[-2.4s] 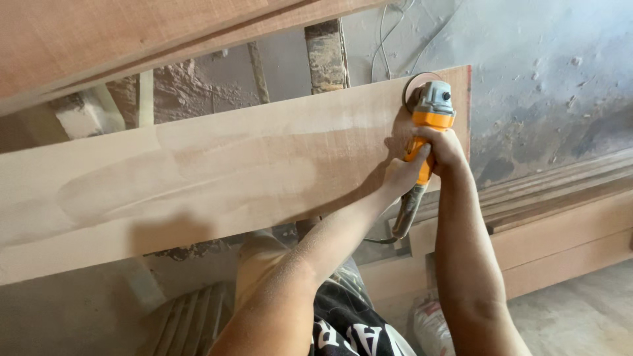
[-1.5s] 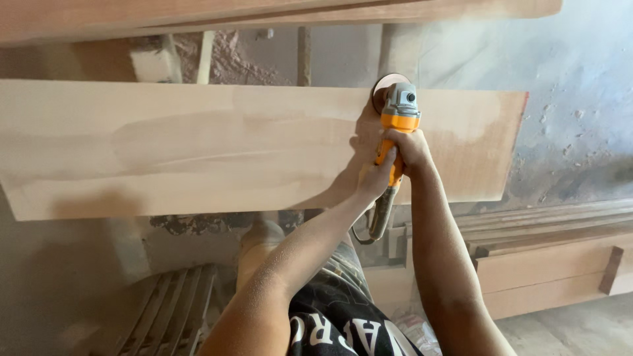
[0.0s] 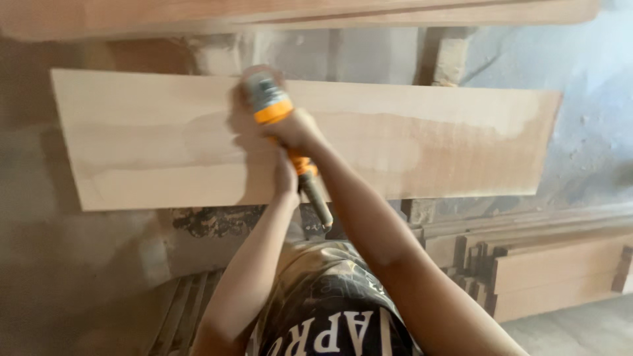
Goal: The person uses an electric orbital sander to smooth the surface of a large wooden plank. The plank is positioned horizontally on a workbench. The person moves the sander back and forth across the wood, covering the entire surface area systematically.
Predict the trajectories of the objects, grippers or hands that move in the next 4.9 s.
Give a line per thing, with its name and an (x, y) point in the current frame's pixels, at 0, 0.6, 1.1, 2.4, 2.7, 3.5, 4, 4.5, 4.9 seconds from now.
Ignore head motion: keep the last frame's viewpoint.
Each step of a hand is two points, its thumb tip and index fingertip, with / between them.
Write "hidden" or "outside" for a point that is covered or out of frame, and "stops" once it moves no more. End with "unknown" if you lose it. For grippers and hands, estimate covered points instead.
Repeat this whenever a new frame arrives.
orange and grey electric sander: (282, 131) (354, 160) (449, 158) (351, 147) (370, 153) (419, 139) (385, 138) (345, 138) (302, 142)
left hand: (280, 147)/(299, 148) (348, 177)/(351, 173) (446, 170)/(437, 173) (342, 160)/(348, 161) (363, 164)/(364, 161) (418, 147)/(416, 163) (384, 146)/(386, 161) (338, 148)/(350, 154) (295, 154)/(306, 151)
right hand: (263, 134)/(275, 128) (346, 163)/(357, 157) (443, 156)/(443, 152) (340, 149)/(347, 145) (363, 153)/(369, 147) (411, 133)/(411, 131) (374, 134)/(375, 131) (329, 138)/(335, 134) (281, 141)/(296, 141)

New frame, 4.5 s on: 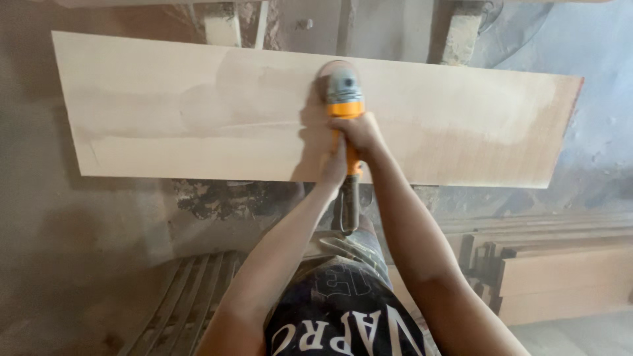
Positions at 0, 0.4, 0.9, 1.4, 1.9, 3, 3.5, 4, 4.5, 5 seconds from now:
orange and grey electric sander: (347, 127) (303, 127) (409, 154) (457, 160) (435, 150) (341, 131) (397, 146) (430, 148) (408, 140) (381, 132)
left hand: (339, 136)/(352, 144) (295, 138)/(308, 137) (410, 159)/(401, 171) (464, 165)/(442, 182) (441, 157)/(421, 178) (333, 134)/(340, 147) (400, 147)/(391, 154) (436, 151)/(413, 173) (414, 143)/(400, 164) (383, 137)/(375, 162)
right hand: (330, 124)/(337, 121) (281, 123)/(297, 125) (424, 130)/(408, 147) (484, 141)/(457, 145) (459, 130)/(431, 139) (340, 101)/(333, 121) (408, 119)/(394, 134) (455, 124)/(429, 131) (431, 113)/(406, 125) (397, 106)/(379, 117)

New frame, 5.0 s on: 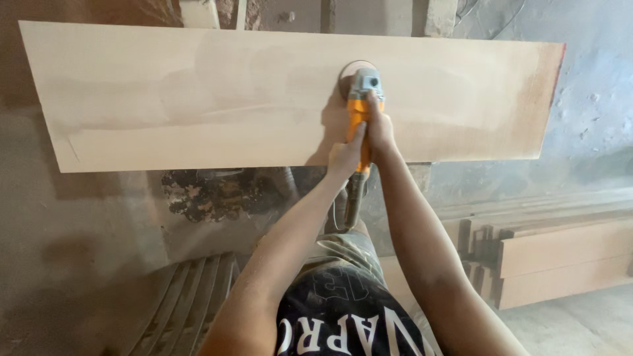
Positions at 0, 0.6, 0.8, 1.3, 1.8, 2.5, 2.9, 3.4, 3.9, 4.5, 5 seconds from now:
orange and grey electric sander: (361, 122) (299, 139) (356, 150) (481, 164) (453, 153) (352, 137) (356, 146) (479, 159) (436, 141) (405, 139) (376, 135)
left hand: (363, 127)/(358, 153) (293, 147)/(304, 145) (353, 152)/(356, 153) (490, 168)/(471, 170) (461, 158)/(440, 174) (344, 140)/(354, 156) (350, 153)/(362, 160) (489, 162)/(465, 175) (441, 145)/(426, 166) (409, 143)/(400, 162) (375, 138)/(378, 158)
right hand: (374, 94)/(358, 107) (289, 116)/(299, 138) (360, 126)/(354, 142) (508, 144)/(484, 143) (476, 131)/(452, 138) (351, 111)/(346, 127) (356, 132)/(355, 147) (505, 135)/(477, 140) (457, 118)/(432, 128) (424, 114)/(401, 124) (383, 110)/(370, 126)

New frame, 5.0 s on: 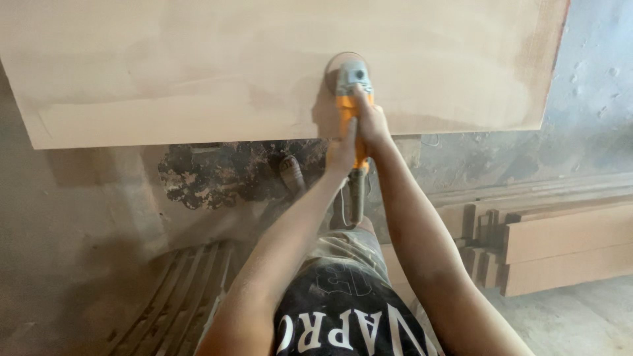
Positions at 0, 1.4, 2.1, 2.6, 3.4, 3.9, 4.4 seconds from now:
orange and grey electric sander: (354, 119) (490, 147) (432, 137) (392, 133) (310, 144) (419, 154) (502, 139)
left hand: (353, 121)/(359, 144) (500, 151)/(474, 170) (438, 142)/(427, 160) (398, 138)/(392, 158) (306, 153)/(317, 150) (415, 157)/(416, 174) (516, 144)/(492, 154)
right hand: (359, 90)/(350, 109) (518, 124)/(489, 128) (453, 110)/(428, 120) (406, 106)/(390, 118) (295, 126)/(309, 145) (423, 131)/(413, 148) (537, 116)/(503, 123)

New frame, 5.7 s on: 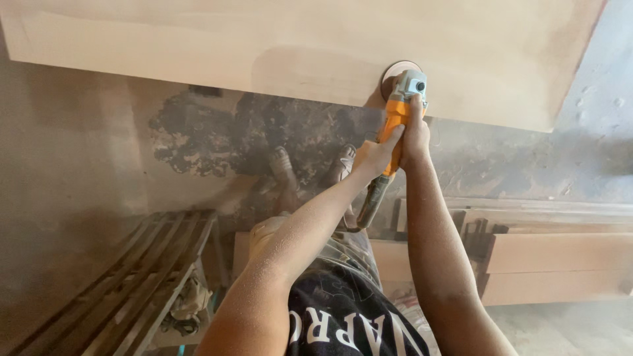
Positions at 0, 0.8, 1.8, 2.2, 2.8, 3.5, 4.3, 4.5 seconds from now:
orange and grey electric sander: (396, 125) (317, 117) (440, 142) (469, 134) (380, 113) (352, 131) (497, 139) (466, 131)
left hand: (402, 128)/(386, 148) (316, 122)/(331, 135) (446, 149)/(433, 167) (478, 140)/(458, 158) (380, 119)/(378, 142) (343, 141)/(353, 143) (505, 145)/(478, 165) (473, 137)/(449, 151)
right hand: (419, 99)/(397, 110) (310, 93)/(309, 115) (465, 117)/(445, 130) (502, 112)/(470, 119) (390, 85)/(376, 102) (350, 105)/(350, 130) (532, 116)/(496, 124) (497, 105)/(465, 115)

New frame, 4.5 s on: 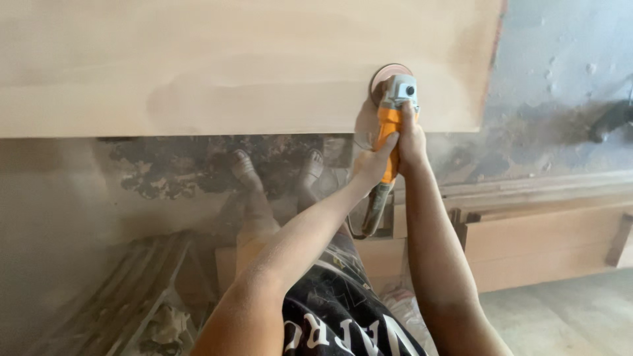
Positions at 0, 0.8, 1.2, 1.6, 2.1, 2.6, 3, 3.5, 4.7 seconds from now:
orange and grey electric sander: (392, 131) (224, 121) (257, 129) (345, 143) (449, 157) (461, 156) (442, 154) (431, 167) (382, 134)
left hand: (396, 136)/(384, 151) (216, 130)/(246, 143) (248, 135)/(268, 140) (338, 148)/(345, 152) (445, 160)/(438, 173) (459, 160)/(441, 178) (435, 160)/(428, 174) (417, 172)/(411, 168) (373, 140)/(376, 143)
right hand: (411, 102)/(390, 114) (196, 99)/(220, 123) (234, 129)/(243, 129) (331, 139)/(336, 136) (445, 150)/(440, 149) (459, 149)/(456, 144) (439, 149)/(437, 143) (431, 168)/(429, 161) (371, 133)/(372, 127)

